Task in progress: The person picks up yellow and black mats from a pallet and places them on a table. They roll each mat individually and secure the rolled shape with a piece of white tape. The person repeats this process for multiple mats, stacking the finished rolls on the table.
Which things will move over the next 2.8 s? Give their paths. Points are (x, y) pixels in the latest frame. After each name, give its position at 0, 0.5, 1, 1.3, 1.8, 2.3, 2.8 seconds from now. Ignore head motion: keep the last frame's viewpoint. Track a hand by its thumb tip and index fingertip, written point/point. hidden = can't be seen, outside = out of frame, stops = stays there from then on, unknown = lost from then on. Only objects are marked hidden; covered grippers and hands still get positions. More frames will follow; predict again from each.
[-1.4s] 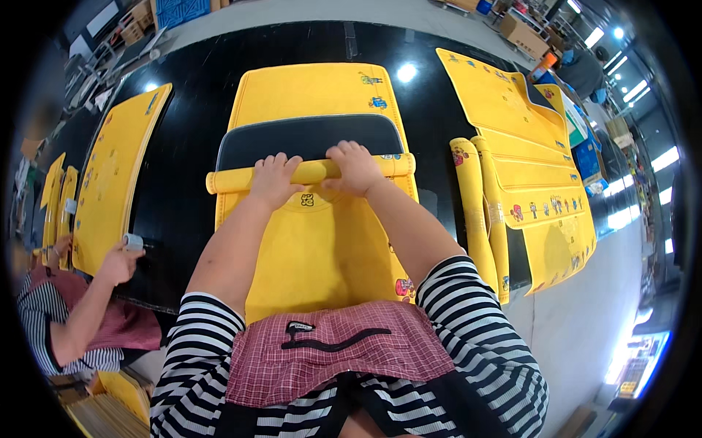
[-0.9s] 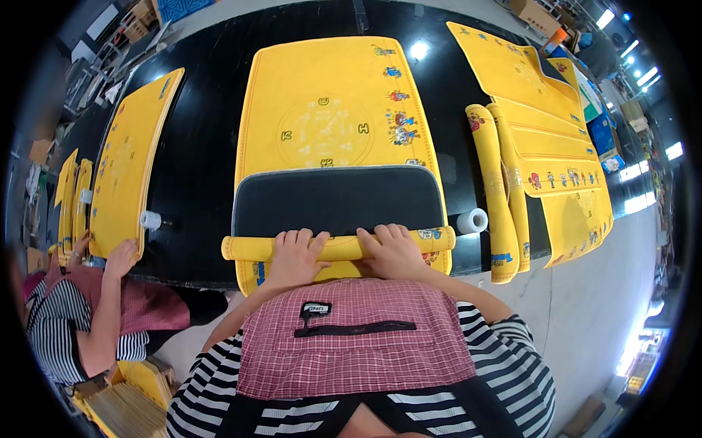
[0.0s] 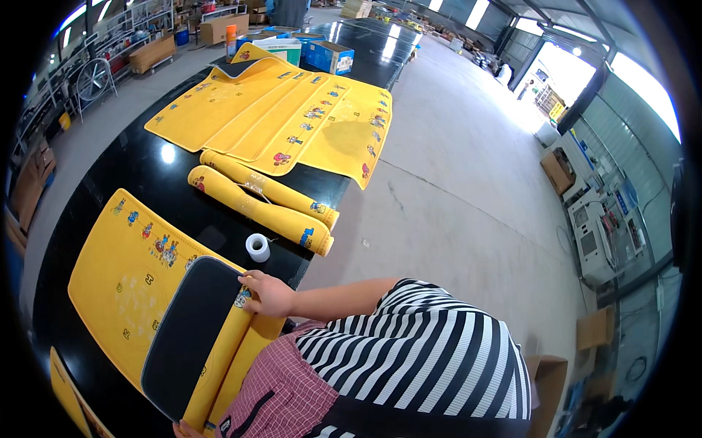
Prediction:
yellow and black mat: (219, 356) (202, 338) (180, 336) (176, 336) (207, 352) (209, 351) (210, 363)
white tape roll: (258, 247) (258, 247) (258, 247) (258, 247) (258, 247) (254, 246) (197, 346)
left hand: (196, 418)/(175, 423) (197, 365)/(173, 353) (171, 341)/(162, 340) (188, 353)/(162, 340) (222, 368)/(192, 356) (222, 370)/(193, 356) (217, 365)/(185, 357)
right hand: (247, 310)/(243, 279) (206, 307)/(196, 282) (194, 343)/(181, 320) (195, 331)/(177, 314) (220, 333)/(196, 318) (257, 231)/(252, 232) (201, 348)/(194, 344)

